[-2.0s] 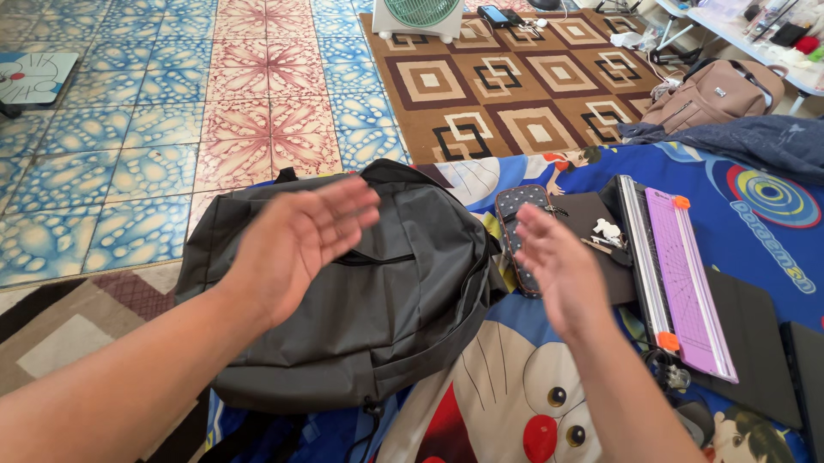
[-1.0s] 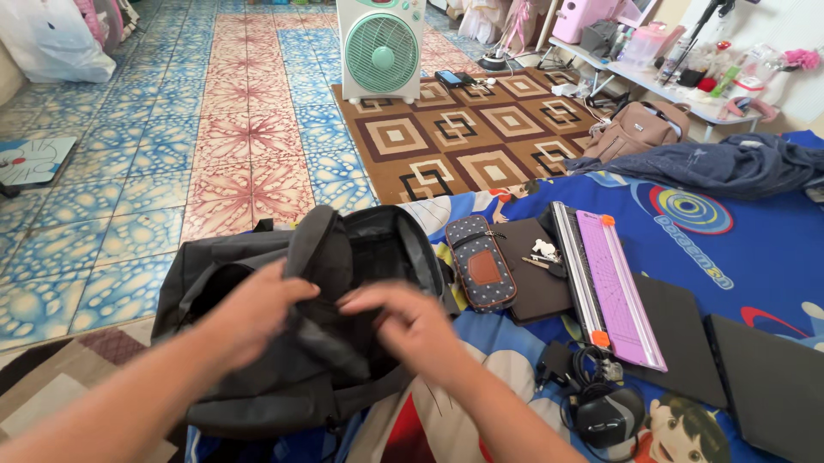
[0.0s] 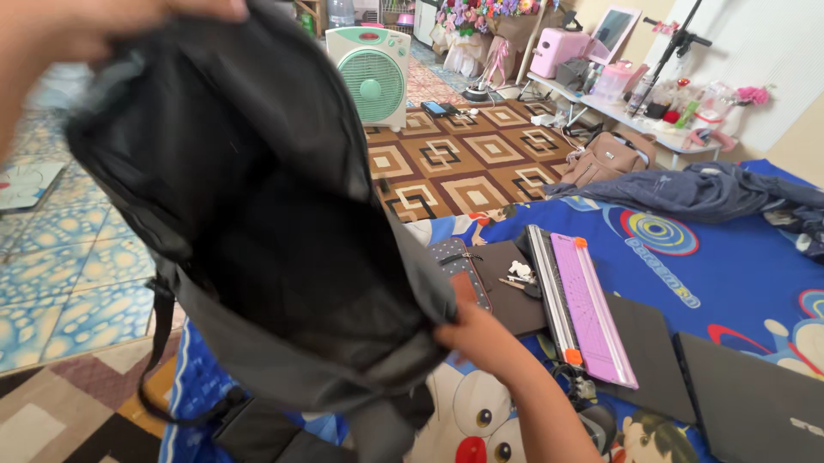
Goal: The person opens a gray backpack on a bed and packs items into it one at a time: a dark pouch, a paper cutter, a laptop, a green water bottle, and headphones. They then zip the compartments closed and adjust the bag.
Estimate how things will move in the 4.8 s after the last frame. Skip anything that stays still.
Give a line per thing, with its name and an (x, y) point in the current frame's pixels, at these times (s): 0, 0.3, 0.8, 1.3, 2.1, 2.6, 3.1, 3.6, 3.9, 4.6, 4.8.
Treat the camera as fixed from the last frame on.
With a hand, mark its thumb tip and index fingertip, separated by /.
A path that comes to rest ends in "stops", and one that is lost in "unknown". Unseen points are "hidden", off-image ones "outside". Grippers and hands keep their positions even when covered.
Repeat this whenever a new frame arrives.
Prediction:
gray backpack: (270, 238) (316, 331) (321, 326) (300, 331) (334, 332) (337, 326) stops
polka-dot pouch: (457, 273) (457, 273) (457, 273) (457, 273) (457, 273) (458, 281) (479, 248) (374, 335) (310, 327) (289, 333) (291, 340)
right hand: (441, 332)/(441, 315) (413, 397)/(444, 382) (431, 335)/(446, 301) (415, 366)/(417, 364) (436, 345)/(456, 352) (476, 313)/(500, 320) (526, 263)/(519, 265) (427, 311)/(428, 317) (342, 333)/(345, 342) (320, 338)/(337, 320) (468, 279)/(457, 273)

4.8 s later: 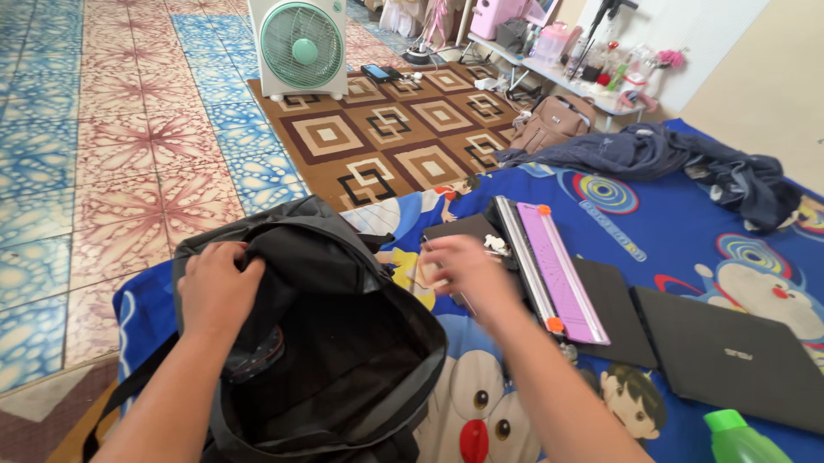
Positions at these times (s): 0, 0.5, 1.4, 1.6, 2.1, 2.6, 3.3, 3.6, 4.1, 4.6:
gray backpack: (312, 328) (316, 338) (334, 320) (334, 320) (334, 320) (334, 320) (313, 341) (345, 396) (333, 338) (330, 352)
brown leather notebook: (466, 247) (473, 265) (477, 248) (495, 253) (559, 213) (450, 240) (439, 240) (437, 240) (439, 239) (433, 370)
left hand: (259, 258)/(247, 256) (255, 257)/(236, 248) (431, 310)/(437, 283) (439, 262)/(429, 257) (418, 207)/(429, 215) (326, 245)/(329, 222) (344, 409)/(333, 385) (271, 342)/(274, 331) (203, 214)/(187, 215) (237, 233)/(209, 224)
right hand: (443, 263)/(430, 257) (501, 291)/(502, 291) (483, 266)/(478, 281) (488, 254)/(482, 266) (595, 231)/(562, 216) (489, 240)/(459, 244) (500, 234)/(476, 231) (497, 235)/(475, 232) (506, 240)/(484, 236) (470, 306)/(460, 323)

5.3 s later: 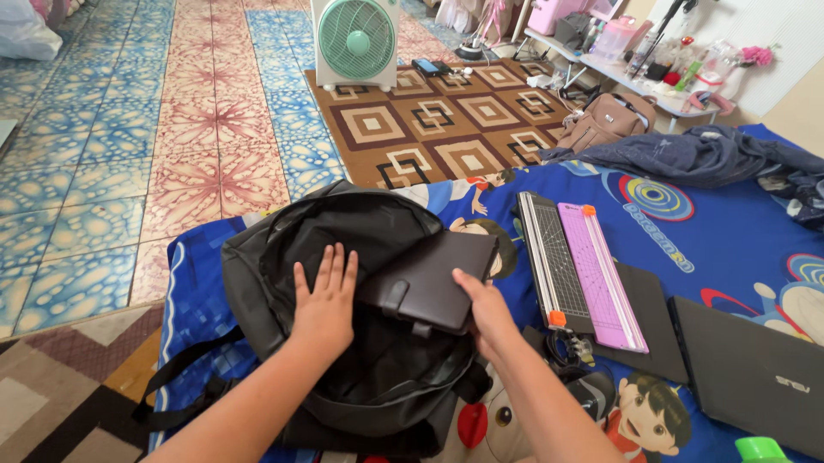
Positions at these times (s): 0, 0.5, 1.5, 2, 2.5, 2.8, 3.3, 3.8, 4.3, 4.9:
gray backpack: (350, 315) (342, 308) (313, 306) (309, 303) (311, 312) (300, 306) (310, 306) (300, 305) stops
brown leather notebook: (431, 279) (385, 294) (336, 262) (341, 295) (331, 303) (331, 303) (331, 303) (331, 303) (331, 303) hidden
black paper cutter: (554, 262) (554, 262) (554, 262) (554, 262) (554, 262) (554, 262) (554, 262) (550, 262) (557, 235) (330, 260)
left hand: (343, 312)/(349, 253) (275, 258)/(291, 221) (226, 259)/(271, 222) (256, 297)/(284, 237) (266, 280)/(274, 228) (264, 314)/(211, 259) (257, 284)/(195, 242) (372, 293)/(341, 223) (464, 281)/(464, 259) (287, 228)/(306, 223)
right hand: (458, 273)/(452, 275) (394, 305)/(383, 312) (344, 264)/(348, 261) (336, 296)/(339, 299) (356, 294)/(361, 276) (405, 260)/(408, 237) (437, 282)/(427, 265) (564, 304)/(578, 316) (586, 261)/(582, 266) (452, 275)/(441, 276)

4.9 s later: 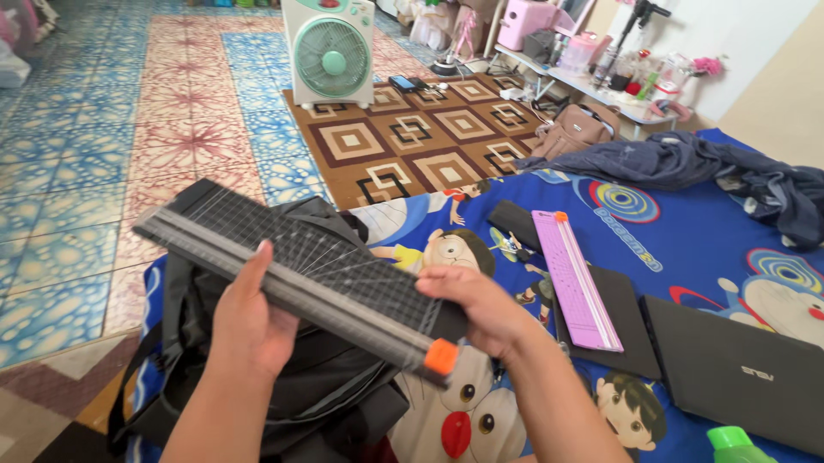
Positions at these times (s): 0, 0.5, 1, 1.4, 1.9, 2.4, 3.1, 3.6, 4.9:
gray backpack: (270, 328) (270, 328) (270, 328) (293, 322) (283, 315) (282, 312) (286, 323) stops
black paper cutter: (303, 277) (346, 368) (412, 354) (410, 348) (347, 350) (319, 331) (299, 333) (291, 324) (291, 324)
purple paper cutter: (575, 280) (575, 280) (575, 280) (575, 280) (575, 280) (575, 280) (575, 280) (575, 280) (417, 203)
left hand: (262, 247)/(282, 241) (298, 322)/(316, 321) (302, 328)/(320, 326) (278, 288)/(282, 280) (238, 236)/(249, 224) (238, 239)/(253, 227) (245, 268)/(261, 250) (380, 312)/(403, 306) (323, 268)/(345, 247)
right hand: (426, 286)/(416, 287) (418, 338)/(397, 335) (476, 327)/(454, 325) (478, 323)/(456, 322) (412, 338)/(402, 326) (370, 324)/(357, 308) (325, 324)/(340, 315) (543, 268)/(544, 271) (488, 259)/(477, 251)

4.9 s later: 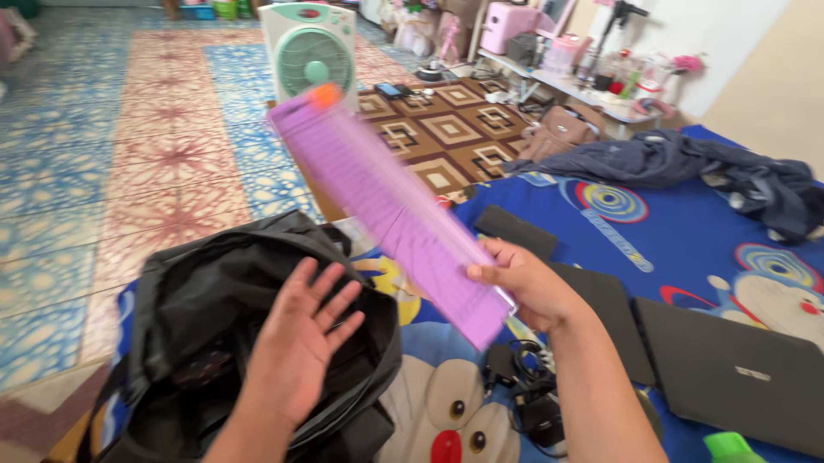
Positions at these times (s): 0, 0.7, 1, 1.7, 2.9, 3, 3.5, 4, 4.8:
gray backpack: (257, 341) (257, 341) (257, 341) (262, 334) (265, 343) (265, 344) (257, 349) (253, 348) (283, 322)
purple paper cutter: (393, 216) (265, 333) (298, 340) (406, 361) (348, 332) (344, 336) (338, 326) (331, 324) (331, 324)
tablet in black cover: (608, 319) (608, 319) (608, 319) (608, 319) (608, 319) (608, 319) (608, 319) (608, 319) (588, 313)
left hand: (296, 289)/(321, 265) (181, 325)/(191, 310) (215, 319)/(227, 306) (225, 246)/(252, 236) (316, 313)/(326, 298) (353, 353)/(362, 334) (380, 387)/(375, 355) (372, 403)/(363, 372) (462, 345)/(450, 293)
right hand: (470, 271)/(459, 262) (382, 298)/(373, 299) (411, 320)/(398, 319) (486, 325)/(471, 329) (364, 339)/(381, 319) (371, 358)/(387, 325) (392, 366)/(397, 340) (390, 377)/(388, 364) (606, 328)/(605, 326)

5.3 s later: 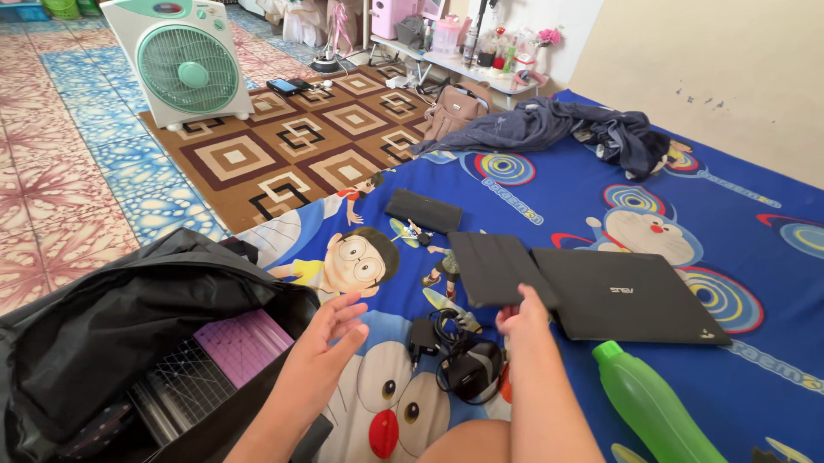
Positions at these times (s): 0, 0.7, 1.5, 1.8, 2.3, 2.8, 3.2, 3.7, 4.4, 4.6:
gray backpack: (154, 354) (154, 354) (154, 354) (154, 354) (154, 354) (80, 392) (83, 389) (84, 386) (111, 383) (118, 385)
tablet in black cover: (500, 269) (422, 198) (167, 361) (182, 357) (314, 354) (227, 385) (205, 354) (194, 316) (196, 324) (196, 324)
left hand: (364, 329)/(361, 297) (222, 317)/(247, 292) (87, 383)/(113, 359) (90, 384)/(121, 366) (134, 369)/(170, 365) (99, 301)/(100, 285) (103, 302)/(111, 278) (105, 311)/(110, 284) (113, 324)/(116, 296) (113, 325)/(117, 298)
right hand: (520, 286)/(517, 290) (485, 205)/(471, 193) (295, 299)/(283, 299) (305, 290)/(292, 295) (363, 276)/(358, 290) (311, 313)/(302, 322) (255, 329)/(235, 337) (218, 301)/(202, 309) (190, 402)/(187, 360) (179, 411)/(180, 360)

